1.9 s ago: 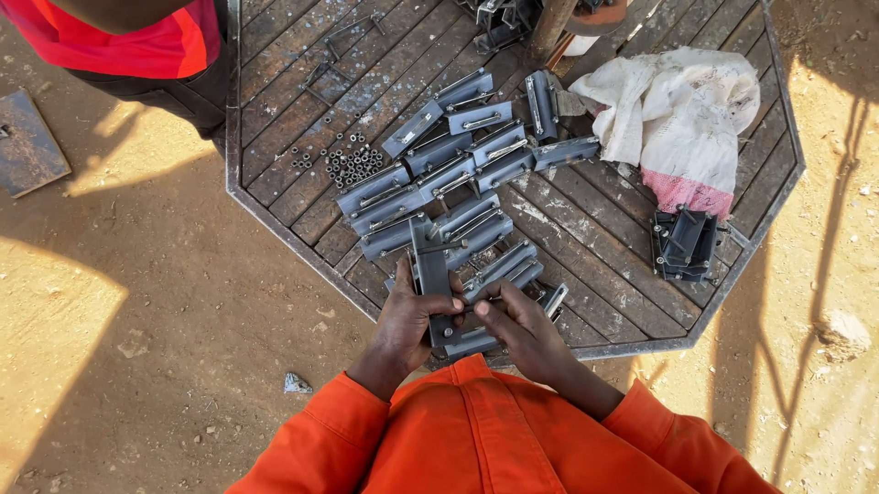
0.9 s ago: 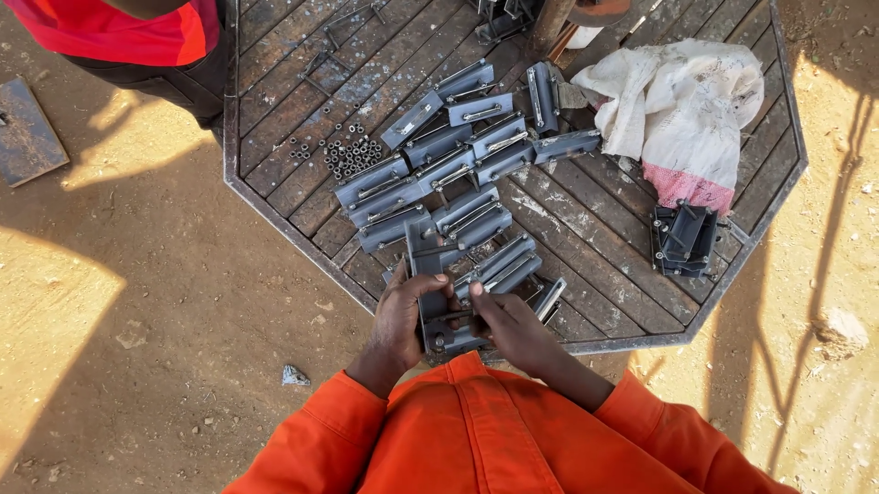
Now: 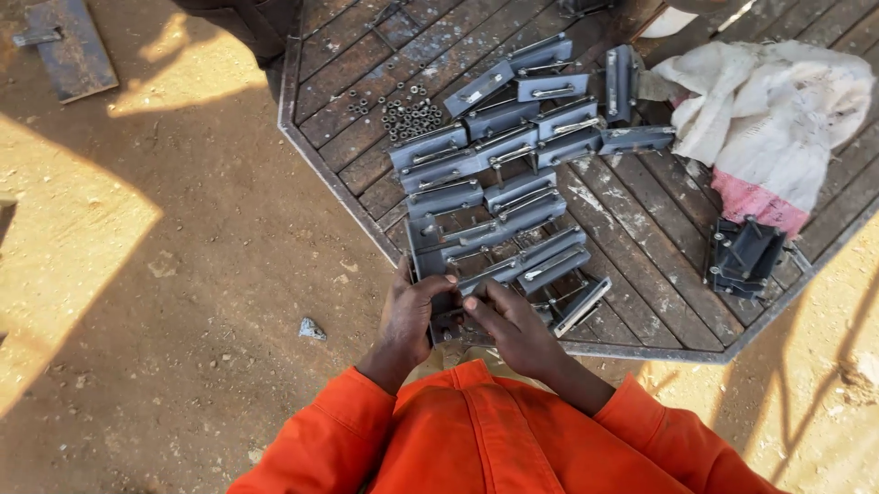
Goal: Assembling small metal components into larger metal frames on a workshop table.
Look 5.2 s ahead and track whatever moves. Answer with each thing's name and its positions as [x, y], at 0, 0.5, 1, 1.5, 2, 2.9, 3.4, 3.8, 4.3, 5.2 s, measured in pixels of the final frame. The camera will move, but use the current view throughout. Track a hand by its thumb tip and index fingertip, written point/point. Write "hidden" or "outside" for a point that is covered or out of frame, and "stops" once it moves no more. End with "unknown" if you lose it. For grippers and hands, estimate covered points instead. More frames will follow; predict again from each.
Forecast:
grey metal bracket assembly with U-bolts: [431, 285] [416, 282] [410, 273] [394, 282] [379, 256] [452, 272] [471, 272] [473, 269] [468, 277] [471, 286]
handful of small steel nuts: hidden hidden hidden hidden [469, 278] [501, 270] [520, 259] hidden hidden hidden
left hand: [458, 278]/[439, 262] [441, 277]/[428, 262] [427, 252]/[418, 232] [371, 226]/[386, 242] [390, 230]/[386, 240] [429, 227]/[455, 231] [446, 234]/[457, 233] [454, 231]/[464, 232] [451, 232]/[464, 235] [459, 230]/[471, 234]
right hand: [471, 299]/[470, 318] [457, 276]/[480, 336] [451, 284]/[449, 298] [442, 324]/[456, 320] [463, 251]/[466, 254] [492, 241]/[475, 232] [512, 235]/[492, 220] [505, 233]/[486, 221] [504, 235]/[487, 229] [509, 244]/[492, 234]

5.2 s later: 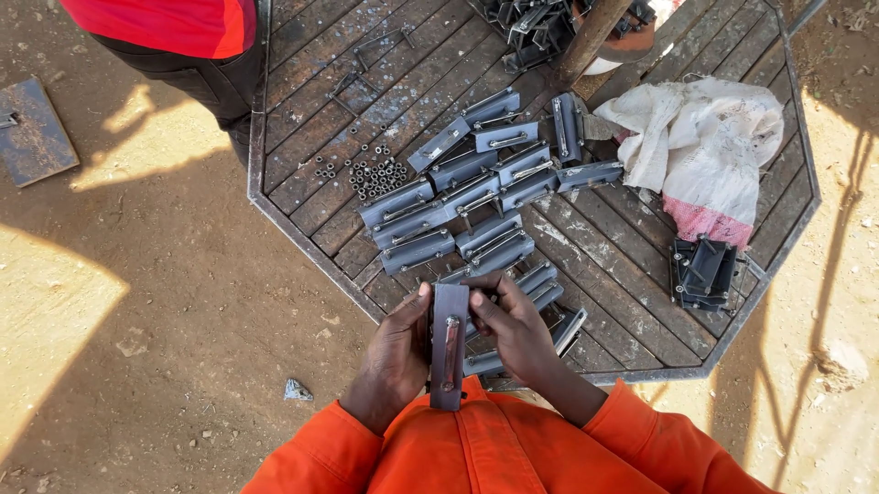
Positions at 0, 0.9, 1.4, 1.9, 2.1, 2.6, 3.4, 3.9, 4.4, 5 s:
grey metal bracket assembly with U-bolts: [448, 343] [452, 341] [449, 346] [420, 343] [412, 337] [403, 339] [422, 337] [432, 336] [426, 323] [417, 316]
left hand: [429, 289]/[442, 291] [430, 297]/[444, 301] [433, 302]/[441, 300] [408, 300]/[422, 298] [399, 299]/[411, 296] [393, 304]/[404, 302] [411, 305]/[417, 308] [434, 307]/[441, 306] [412, 278]/[428, 280] [417, 296]/[424, 297]
right hand: [478, 297]/[462, 289] [485, 300]/[472, 299] [483, 298]/[467, 306] [451, 303]/[439, 317] [450, 292]/[449, 326] [432, 316]/[429, 328] [445, 296]/[460, 338] [457, 315]/[455, 333] [488, 323]/[477, 310] [496, 323]/[477, 323]

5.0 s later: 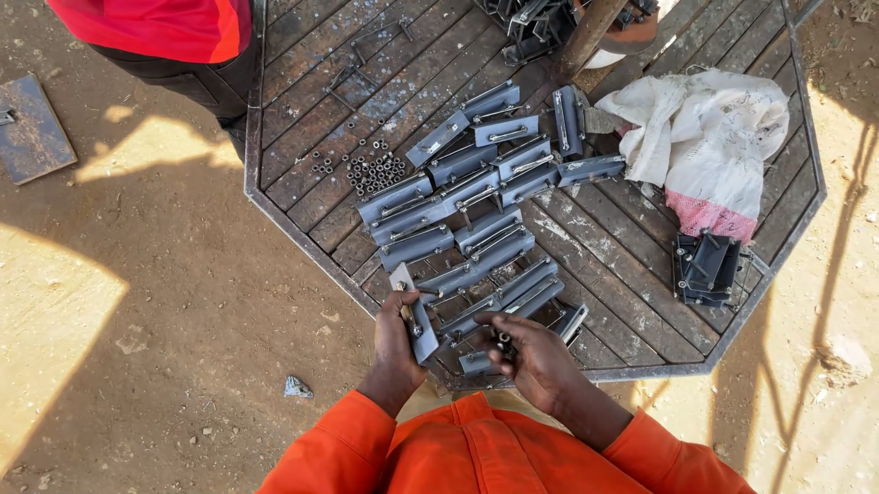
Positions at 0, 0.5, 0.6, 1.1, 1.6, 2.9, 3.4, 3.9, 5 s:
grey metal bracket assembly with U-bolts: [415, 314] [431, 306] [434, 307] [432, 310] [438, 313] [497, 291] [523, 292] [533, 313] [457, 314]
left hand: [415, 294]/[422, 295] [439, 289]/[430, 281] [443, 289]/[431, 280] [443, 289]/[424, 294] [451, 293]/[437, 288] [527, 278]/[486, 242] [556, 274]/[511, 264] [559, 284]/[498, 291] [480, 284]/[441, 284]
right hand: [495, 321]/[476, 322] [480, 340]/[463, 332] [481, 340]/[464, 330] [481, 348]/[481, 349] [477, 352]/[465, 341] [522, 324]/[525, 359] [562, 329]/[549, 337] [578, 340]/[570, 336] [491, 348]/[483, 352]

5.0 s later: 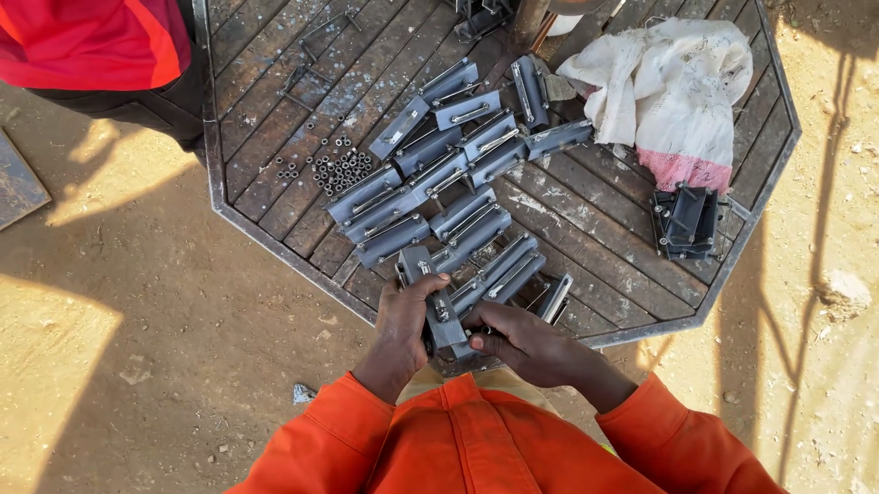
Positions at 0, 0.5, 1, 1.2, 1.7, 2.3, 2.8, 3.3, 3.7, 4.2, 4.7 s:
grey metal bracket assembly with U-bolts: [435, 303] [404, 298] [395, 294] [390, 292] [388, 292] [397, 291] [483, 275] [566, 259] [635, 236] [718, 204] [704, 203]
left hand: [453, 270]/[419, 275] [430, 267]/[402, 259] [409, 274]/[393, 248] [404, 273]/[396, 247] [403, 269]/[386, 258] [405, 275]/[401, 239] [483, 265]/[473, 241] [557, 256]/[521, 236] [643, 231]/[589, 212] [740, 208]/[694, 193] [568, 310]/[550, 285]
right hand: [472, 332]/[466, 337] [448, 318]/[459, 363] [437, 305]/[445, 361] [434, 334]/[438, 342] [433, 333]/[437, 340] [439, 334]/[447, 349] [509, 316]/[515, 342] [584, 287]/[584, 311] [633, 267]/[640, 306] [661, 231]/[668, 242] [677, 203]/[701, 226]

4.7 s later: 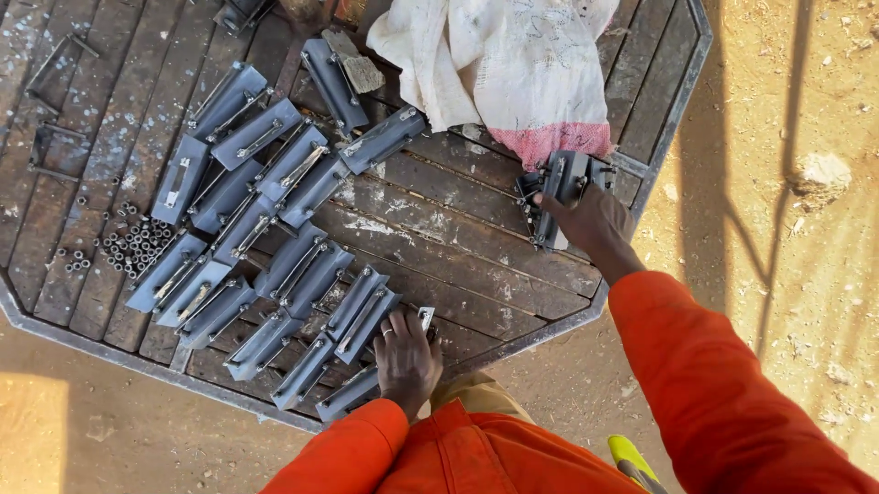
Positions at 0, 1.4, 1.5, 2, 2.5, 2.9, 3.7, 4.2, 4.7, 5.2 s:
grey metal bracket assembly with U-bolts: [418, 333] [318, 353] [304, 367] [241, 398] [217, 451] [220, 449] [221, 439] [215, 446] [210, 457] [233, 462]
left hand: [438, 340]/[411, 319] [299, 350]/[297, 311] [276, 359]/[264, 318] [186, 395]/[209, 368] [161, 467]/[176, 458] [174, 464]/[185, 462] [172, 463]/[183, 442] [157, 479]/[170, 458] outside/[163, 489] outside
right hand: [538, 194]/[574, 214] [295, 387]/[304, 382] [290, 398]/[293, 388] [317, 384]/[306, 363] [202, 475]/[187, 434] [224, 463]/[206, 433] [221, 426]/[248, 483] [214, 438]/[236, 485] [196, 479]/[221, 462] [222, 454]/[235, 490]

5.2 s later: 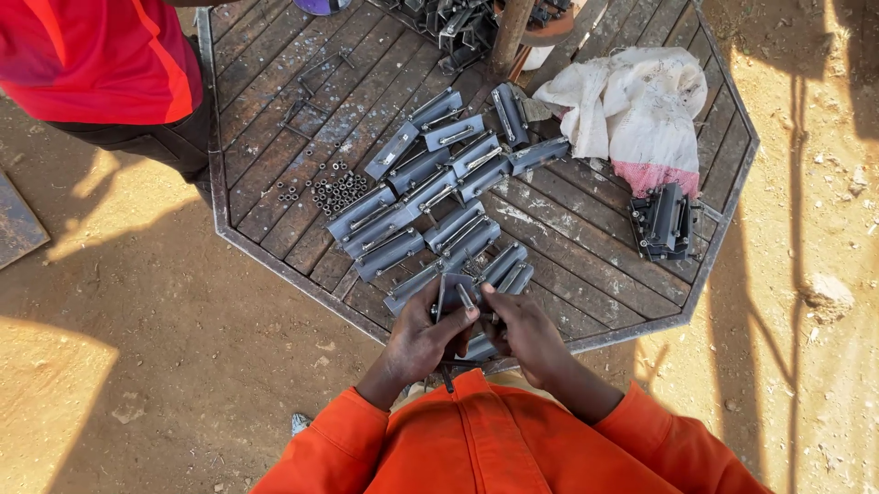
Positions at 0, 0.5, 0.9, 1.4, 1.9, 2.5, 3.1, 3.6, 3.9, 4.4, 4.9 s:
grey metal bracket assembly with U-bolts: [456, 321] [438, 336] [439, 338] [435, 338] [438, 315] [430, 296] [428, 284] [422, 279] [421, 277] [424, 277] [421, 270]
left hand: [472, 305]/[475, 305] [424, 280]/[448, 294] [443, 297]/[437, 298] [419, 288]/[422, 295] [430, 270]/[433, 264] [413, 258]/[415, 253] [424, 246]/[422, 244] [421, 241]/[420, 238] [420, 239]/[420, 238] [415, 233]/[422, 231] [450, 245]/[420, 231]
right hand: [488, 284]/[481, 323] [509, 326]/[493, 314] [494, 325]/[473, 311] [481, 331]/[467, 316] [472, 316]/[508, 349] [472, 306]/[472, 327] [468, 281]/[477, 321] [463, 269]/[471, 319] [465, 272]/[467, 318] [463, 264]/[483, 312] [491, 280]/[481, 274]

